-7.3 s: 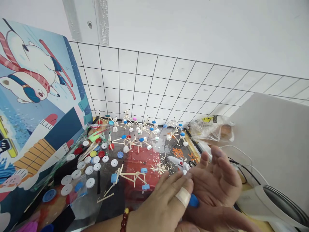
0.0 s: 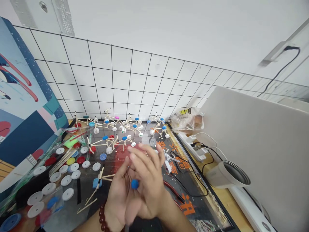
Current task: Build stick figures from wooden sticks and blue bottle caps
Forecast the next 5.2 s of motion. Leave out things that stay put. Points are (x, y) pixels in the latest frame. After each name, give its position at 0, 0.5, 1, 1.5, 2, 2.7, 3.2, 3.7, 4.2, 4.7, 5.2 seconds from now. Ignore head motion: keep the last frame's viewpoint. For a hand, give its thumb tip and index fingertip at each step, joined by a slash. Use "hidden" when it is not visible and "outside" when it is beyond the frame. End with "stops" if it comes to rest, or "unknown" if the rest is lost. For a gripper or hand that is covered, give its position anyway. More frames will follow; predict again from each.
blue clay lump: (135, 184) (130, 181) (138, 160) (134, 159) (122, 177) (134, 181) (129, 181) (129, 179) (128, 177) (139, 166) (139, 169)
left hand: (133, 157)/(144, 153) (128, 155)/(136, 154) (135, 160)/(135, 154) (133, 159)/(132, 155) (116, 150)/(130, 145) (129, 160)/(138, 151) (126, 155)/(136, 149) (123, 152)/(133, 148) (125, 150)/(135, 152) (145, 168)/(144, 156) (148, 173)/(149, 167)
right hand: (119, 210)/(128, 159) (131, 185)/(126, 176) (140, 162)/(140, 159) (157, 157)/(143, 142) (126, 177)/(122, 172) (133, 158)/(128, 143) (125, 167)/(123, 146) (120, 177)/(118, 149) (131, 186)/(125, 168) (146, 163)/(138, 163) (144, 165)/(134, 165)

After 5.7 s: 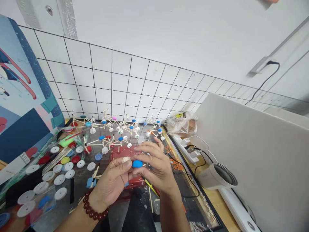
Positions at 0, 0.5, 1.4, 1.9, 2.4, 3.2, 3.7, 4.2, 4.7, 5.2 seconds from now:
blue clay lump: (138, 164) (138, 169) (138, 168) (139, 168) (127, 155) (132, 160) (139, 159) (137, 164) stops
left hand: (132, 161)/(132, 162) (134, 165)/(134, 164) (140, 168)/(140, 169) (141, 167)/(140, 167) (127, 156)/(126, 155) (133, 160)/(132, 159) (132, 164)/(129, 157) (132, 165)/(134, 163) (132, 160)/(133, 153) (136, 163)/(138, 162)
right hand: (133, 171)/(133, 159) (134, 169)/(132, 163) (136, 168)/(131, 165) (137, 168)/(130, 164) (122, 182)/(126, 148) (131, 166)/(127, 154) (136, 166)/(134, 156) (136, 169)/(132, 160) (135, 167)/(133, 159) (135, 164)/(129, 161)

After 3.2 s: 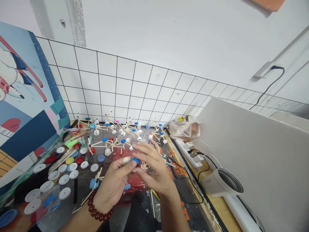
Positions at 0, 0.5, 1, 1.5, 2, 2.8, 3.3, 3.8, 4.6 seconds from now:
blue clay lump: (136, 161) (142, 160) (141, 165) (141, 164) (139, 165) (140, 157) (140, 163) (138, 174) (139, 174)
left hand: (137, 161)/(135, 160) (135, 165)/(133, 158) (135, 166)/(137, 164) (135, 161)/(137, 155) (140, 164)/(142, 164) (110, 163)/(109, 151) (91, 192)/(87, 181) (107, 179)/(102, 161) (103, 189)/(98, 165)
right hand: (134, 167)/(131, 155) (140, 167)/(138, 157) (140, 170)/(136, 161) (139, 168)/(137, 160) (138, 166)/(133, 162) (139, 162)/(138, 156) (138, 167)/(139, 162) (137, 177)/(137, 172) (137, 178)/(138, 172)

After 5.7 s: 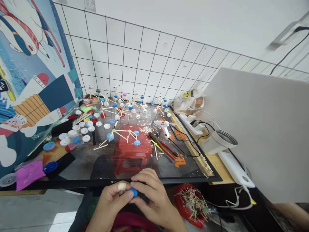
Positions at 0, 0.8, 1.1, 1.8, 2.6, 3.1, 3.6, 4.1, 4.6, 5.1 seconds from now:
blue clay lump: (134, 191) (143, 194) (141, 189) (145, 99) (140, 102) (141, 103) (142, 102) (141, 103) (144, 100) (144, 100)
left hand: (135, 192)/(135, 196) (138, 192)/(140, 198) (137, 189)/(136, 191) (142, 99)/(139, 96) (138, 104)/(138, 100) (139, 104)/(139, 102) (139, 105)/(139, 102) (139, 104)/(140, 102) (138, 102)/(140, 96) (142, 104)/(144, 98)
right hand: (133, 199)/(130, 186) (141, 199)/(139, 188) (137, 196)/(135, 185) (143, 101)/(144, 95) (141, 104)/(140, 100) (141, 105)/(141, 100) (140, 105)/(140, 100) (140, 105)/(139, 100) (143, 102)/(145, 98) (143, 102)/(144, 98)

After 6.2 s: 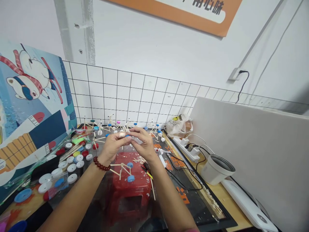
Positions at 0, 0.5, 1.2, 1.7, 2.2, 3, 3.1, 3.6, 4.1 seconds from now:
left hand: (133, 137)/(132, 137) (129, 131)/(131, 132) (130, 136)/(130, 134) (130, 134)/(130, 131) (133, 136)/(133, 136) (134, 136)/(132, 140) (133, 136)/(132, 139) (129, 134)/(128, 130) (130, 135)/(129, 132)

